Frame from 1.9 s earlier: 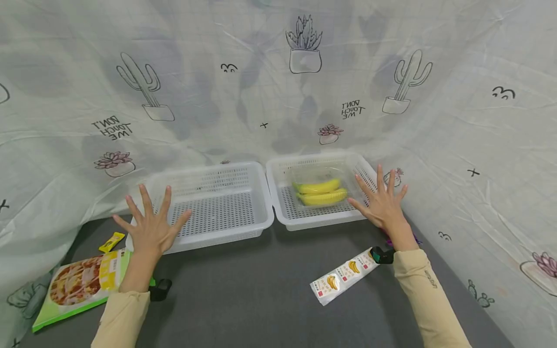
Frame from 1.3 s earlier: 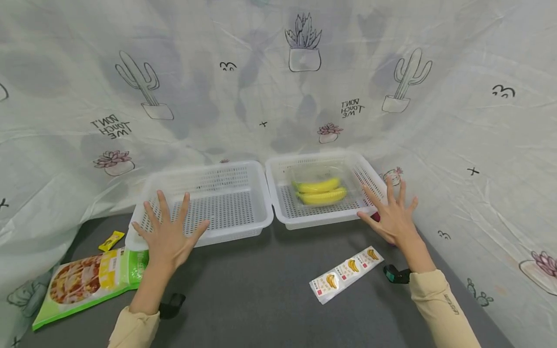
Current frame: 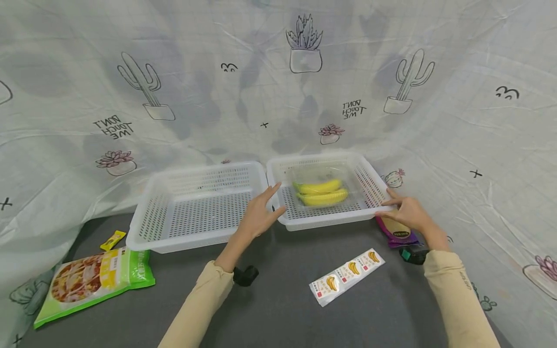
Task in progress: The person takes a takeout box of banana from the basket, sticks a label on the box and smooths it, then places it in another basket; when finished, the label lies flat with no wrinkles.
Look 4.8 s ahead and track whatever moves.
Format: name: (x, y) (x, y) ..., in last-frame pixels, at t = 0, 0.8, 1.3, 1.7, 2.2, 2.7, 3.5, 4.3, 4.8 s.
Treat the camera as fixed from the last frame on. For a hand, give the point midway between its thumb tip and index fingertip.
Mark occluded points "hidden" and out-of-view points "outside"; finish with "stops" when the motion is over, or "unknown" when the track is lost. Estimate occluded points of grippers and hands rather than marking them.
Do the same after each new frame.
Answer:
clear plastic box of bananas: (323, 189) (323, 189) (325, 189) (324, 188) (324, 188) (323, 187) (323, 183) (316, 183) (313, 182)
left hand: (282, 195) (298, 185) (304, 186) (306, 186) (309, 188) (315, 192) (313, 188) (305, 188) (301, 189)

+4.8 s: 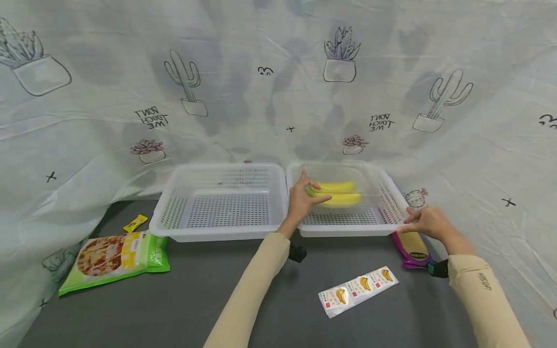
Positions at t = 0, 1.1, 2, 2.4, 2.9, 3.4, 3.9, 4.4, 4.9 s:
clear plastic box of bananas: (336, 189) (338, 189) (337, 201) (339, 217) (336, 252) (314, 280) (288, 281) (263, 281) (236, 284)
left hand: (323, 194) (319, 193) (312, 213) (307, 234) (299, 275) (278, 306) (255, 309) (227, 310) (195, 313)

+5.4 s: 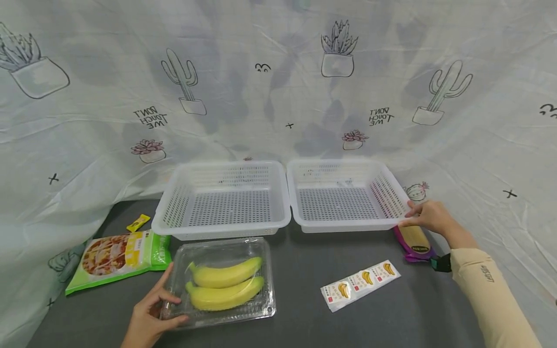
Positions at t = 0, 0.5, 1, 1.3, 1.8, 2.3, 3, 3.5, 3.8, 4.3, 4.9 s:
left hand: (180, 309) (178, 295) (178, 290) (179, 288) (207, 291) (297, 304) (329, 298) stops
right hand: (404, 224) (405, 224) (404, 223) (402, 221) (405, 226) (387, 255) (363, 285) (353, 290) (348, 289) stops

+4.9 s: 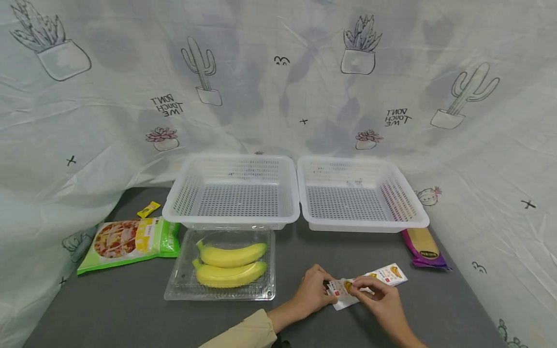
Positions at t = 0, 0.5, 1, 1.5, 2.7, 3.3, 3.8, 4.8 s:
banana label sticker: (342, 288) (345, 282) (340, 287) (339, 287) (339, 290) (351, 267) (355, 260) (329, 254)
left hand: (336, 295) (334, 291) (324, 291) (325, 290) (329, 289) (326, 285) (287, 273) (184, 281)
right hand: (350, 290) (355, 283) (348, 287) (348, 286) (345, 294) (363, 270) (367, 265) (340, 258)

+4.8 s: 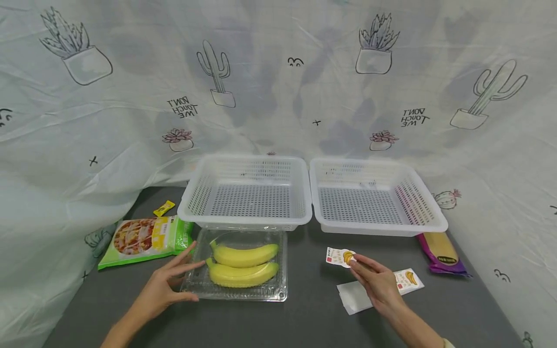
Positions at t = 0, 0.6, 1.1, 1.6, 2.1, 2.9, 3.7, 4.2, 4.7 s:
banana label sticker: (341, 257) (319, 254) (300, 249) (280, 248) (265, 249) (257, 247) (249, 251) (244, 255) (244, 254)
right hand: (352, 261) (330, 256) (309, 251) (290, 250) (273, 247) (264, 242) (248, 246) (242, 248) (240, 250)

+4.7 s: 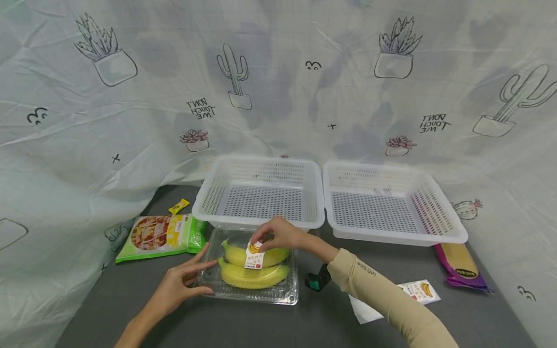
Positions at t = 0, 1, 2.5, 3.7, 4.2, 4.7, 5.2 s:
clear plastic box of bananas: (252, 265) (252, 265) (252, 265) (251, 271) (258, 267) (265, 249) (268, 228)
banana label sticker: (255, 255) (254, 259) (255, 256) (256, 262) (264, 256) (270, 237) (274, 216)
left hand: (211, 277) (212, 277) (202, 215) (202, 220) stops
right hand: (251, 251) (246, 256) (275, 280) (278, 298) (286, 293) (292, 275) (295, 251)

